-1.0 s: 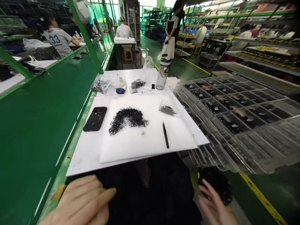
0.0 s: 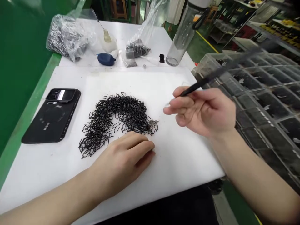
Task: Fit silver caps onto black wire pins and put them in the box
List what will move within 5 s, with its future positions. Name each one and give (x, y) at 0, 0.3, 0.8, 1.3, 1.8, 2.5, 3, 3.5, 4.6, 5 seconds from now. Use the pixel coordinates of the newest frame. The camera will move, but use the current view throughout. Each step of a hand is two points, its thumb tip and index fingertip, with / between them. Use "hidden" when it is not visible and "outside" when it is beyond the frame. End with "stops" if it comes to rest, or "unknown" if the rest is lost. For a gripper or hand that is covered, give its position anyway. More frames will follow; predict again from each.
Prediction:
black tweezers: (220, 71) (195, 111) (191, 109) (189, 112) (187, 112) (186, 112) (186, 112) (188, 116) (182, 129) (180, 129)
tiny silver cap: hidden hidden hidden hidden hidden hidden hidden (155, 134) (149, 145) hidden
right hand: (187, 85)/(166, 97) (164, 116)/(158, 116) (161, 121)/(161, 119) (160, 122)/(160, 120) (159, 122)/(159, 121) (158, 123)/(158, 121) (158, 123)/(159, 121) (161, 130)/(162, 129) (157, 145)/(156, 143) (157, 145)/(155, 142)

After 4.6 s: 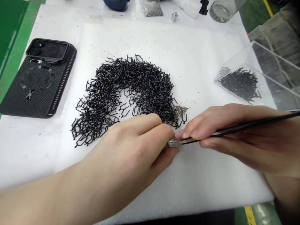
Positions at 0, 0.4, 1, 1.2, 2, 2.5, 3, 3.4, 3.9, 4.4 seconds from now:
black tweezers: (241, 128) (237, 128) (237, 127) (236, 127) (234, 128) (235, 127) (236, 126) (231, 127) (235, 127) (234, 127)
left hand: (172, 139)/(165, 146) (180, 147)/(172, 146) (171, 141)/(166, 147) (168, 140)/(165, 147) (170, 140)/(167, 147) (173, 141)/(168, 148) (167, 152)/(166, 165) (166, 149)/(161, 170) (183, 156)/(172, 153) (175, 141)/(167, 148)
right hand: (187, 145)/(192, 145) (188, 146)/(192, 144) (189, 143)/(194, 143) (188, 143)/(193, 143) (189, 144)/(192, 139) (190, 142)/(195, 141) (189, 134)/(197, 133) (175, 147)/(173, 121) (190, 138)/(195, 140) (190, 136)/(195, 139)

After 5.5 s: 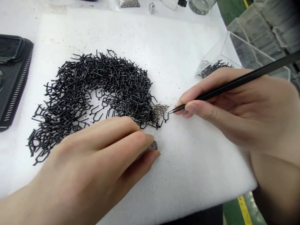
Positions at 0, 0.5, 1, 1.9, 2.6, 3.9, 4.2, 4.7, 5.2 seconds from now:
black tweezers: (237, 83) (242, 81) (238, 90) (216, 129) (209, 130) (212, 122) (211, 122) (211, 118) (211, 122)
tiny silver cap: hidden (174, 112) (172, 119) hidden hidden hidden hidden hidden hidden
right hand: (180, 108)/(183, 110) (185, 105)/(187, 110) (185, 111)/(188, 113) (167, 143)/(169, 146) (163, 138)/(167, 142) (169, 142)/(172, 144) (169, 143)/(170, 144) (167, 139)/(168, 140) (170, 142)/(171, 141)

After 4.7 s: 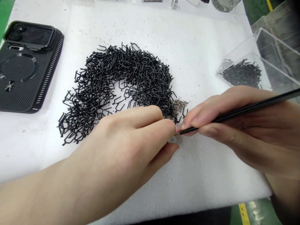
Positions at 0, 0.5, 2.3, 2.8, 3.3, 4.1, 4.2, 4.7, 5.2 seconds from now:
black tweezers: (241, 112) (240, 116) hidden (228, 164) stops
left hand: (171, 136)/(162, 147) (172, 139)/(165, 147) (171, 137)/(162, 141) (168, 135)/(161, 136) (169, 136)/(161, 140) (167, 139)/(165, 141) (167, 138)/(166, 140) (165, 136)/(165, 140) (164, 140)/(170, 142)

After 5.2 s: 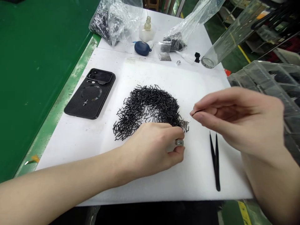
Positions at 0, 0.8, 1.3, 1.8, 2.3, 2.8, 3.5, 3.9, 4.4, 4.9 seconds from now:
small silver metal jig block: (179, 142) (179, 123) (183, 125) (185, 124) (184, 124) (185, 124) (184, 125) (186, 124) (181, 119) (174, 149)
black forked wire pin: (195, 113) (198, 122) (194, 124) (192, 123) (191, 124) (192, 127) (192, 126) (195, 126) (207, 114) (214, 102)
left hand: (175, 145)/(179, 146) (185, 134)/(195, 119) (191, 146)/(194, 122) (198, 137)/(192, 119) (199, 140)/(191, 117) (204, 133)/(189, 122) (205, 134)/(189, 124) (205, 137)/(191, 122) (189, 129)/(193, 110) (179, 150)/(179, 155)
right hand: (188, 116)/(194, 107) (197, 123)/(217, 107) (197, 124)/(220, 111) (195, 123)/(220, 109) (191, 127)/(219, 115) (191, 127)/(216, 120) (187, 128)/(214, 121) (191, 126)/(218, 121) (197, 118)/(230, 110) (213, 99)/(230, 97)

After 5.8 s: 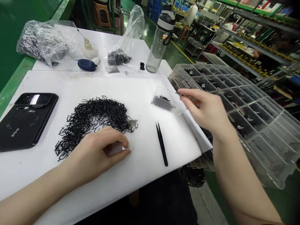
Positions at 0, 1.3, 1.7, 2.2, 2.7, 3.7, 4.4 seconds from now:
black tweezers: (162, 144) (162, 144) (162, 144) (162, 144) (156, 82) (158, 108) (157, 109)
left hand: (125, 148)/(125, 151) (133, 151)/(126, 149) (129, 151)/(126, 150) (129, 151)/(129, 151) (126, 151)/(129, 155) (126, 147)/(129, 153) (125, 148)/(128, 154)
right hand: (183, 100)/(177, 94) (181, 187)/(178, 176) (217, 187)/(221, 166) (156, 140)/(153, 125) (144, 98)/(141, 102) (138, 124)/(136, 122) (137, 124)/(136, 122)

